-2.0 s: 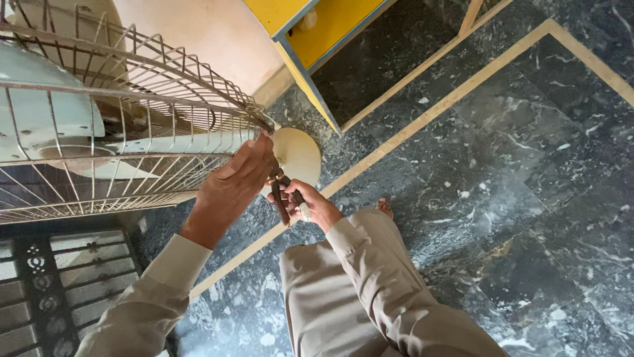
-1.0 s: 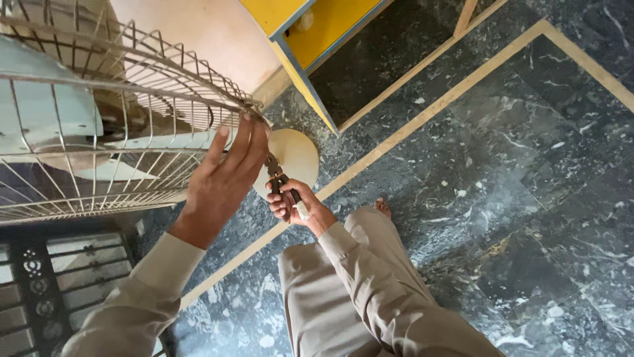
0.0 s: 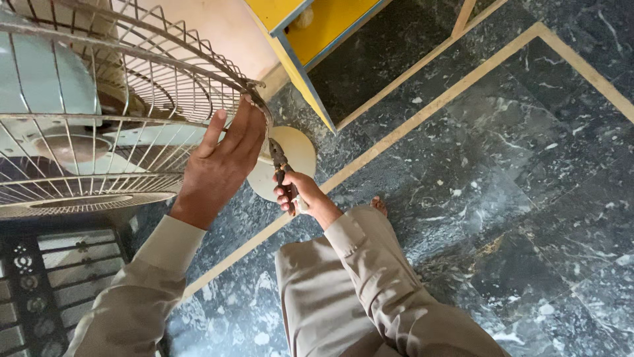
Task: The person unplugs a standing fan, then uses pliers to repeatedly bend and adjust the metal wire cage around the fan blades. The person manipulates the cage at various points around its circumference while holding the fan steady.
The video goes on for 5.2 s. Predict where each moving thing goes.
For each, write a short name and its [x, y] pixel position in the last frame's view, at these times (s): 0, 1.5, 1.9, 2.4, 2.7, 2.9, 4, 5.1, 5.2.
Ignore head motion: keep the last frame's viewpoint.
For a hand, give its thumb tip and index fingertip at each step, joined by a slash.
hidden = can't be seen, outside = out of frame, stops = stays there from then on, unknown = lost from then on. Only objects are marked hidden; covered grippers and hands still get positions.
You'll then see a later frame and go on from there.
metal pliers with dark handles: [283, 173] [276, 181] [277, 167] [270, 145] [266, 146] [263, 145] [236, 183] [214, 210] [216, 215]
standing fan with wire cage: [94, 117] [62, 124] [46, 125] [48, 129] [64, 119] [73, 121] [75, 115] [19, 115] [18, 114]
left hand: [247, 135]/[254, 112] [249, 84]/[244, 46] [229, 112]/[234, 69] [171, 173]/[168, 140] [154, 195]/[149, 166] [152, 196]/[149, 168] [138, 188]/[141, 154] [109, 221]/[90, 178] [105, 231]/[86, 187]
right hand: [283, 181]/[277, 181] [264, 182]/[264, 183] [272, 176]/[264, 165] [268, 159]/[261, 152] [264, 155]/[257, 149] [262, 156]/[254, 151] [239, 199]/[228, 186] [208, 225]/[210, 220] [202, 224]/[211, 223]

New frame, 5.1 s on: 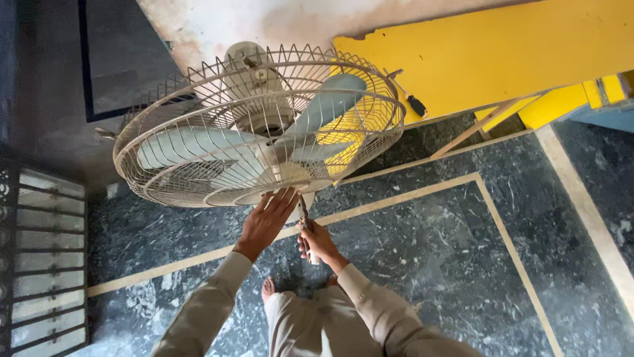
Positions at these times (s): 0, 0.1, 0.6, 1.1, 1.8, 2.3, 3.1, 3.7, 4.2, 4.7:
metal pliers with dark handles: [306, 223] [308, 227] [298, 223] [291, 229] [231, 250] [184, 241] [183, 238] [168, 237] [144, 259] [141, 237]
standing fan with wire cage: [267, 139] [273, 141] [265, 145] [240, 155] [238, 162] [206, 149] [177, 162] [195, 147] [202, 158] [208, 156]
left hand: [283, 214]/[297, 190] [285, 219]/[299, 196] [243, 229]/[264, 208] [186, 195]/[217, 177] [174, 189]/[210, 174] [164, 187]/[194, 170] [99, 195]/[50, 108] [133, 182]/[100, 110] [135, 187]/[94, 121] [120, 189]/[74, 119]
right hand: [302, 231]/[298, 227] [301, 230]/[298, 230] [291, 225]/[292, 225] [281, 230]/[283, 233] [224, 268]/[219, 248] [172, 257]/[172, 234] [169, 252]/[176, 232] [151, 252]/[162, 231] [133, 269]/[142, 256] [126, 244]/[139, 233]

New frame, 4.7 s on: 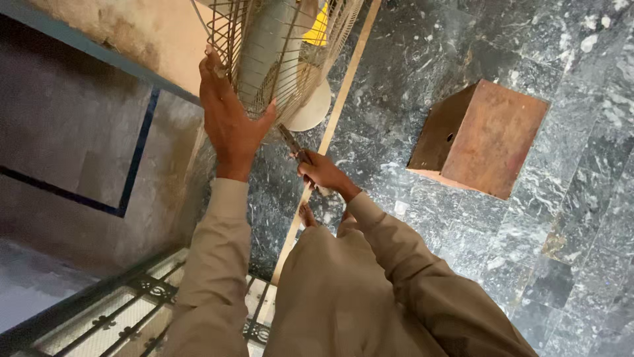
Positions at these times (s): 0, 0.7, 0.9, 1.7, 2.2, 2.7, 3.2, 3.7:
metal pliers with dark handles: [300, 156] [303, 144] [292, 140] [307, 140] [306, 124] stops
standing fan with wire cage: [285, 25] outside outside [276, 1] outside [303, 16] stops
left hand: [273, 100]/[211, 52] [262, 147]/[193, 111] [271, 139]/[226, 114] [270, 107]/[227, 96] [280, 95]/[232, 84] [291, 96]/[247, 86] stops
right hand: [300, 165]/[295, 159] [305, 158]/[301, 153] [298, 155]/[291, 150] [316, 149]/[299, 137] [314, 133]/[297, 123] [318, 134]/[301, 124] [317, 130]/[299, 122] [315, 126]/[297, 120]

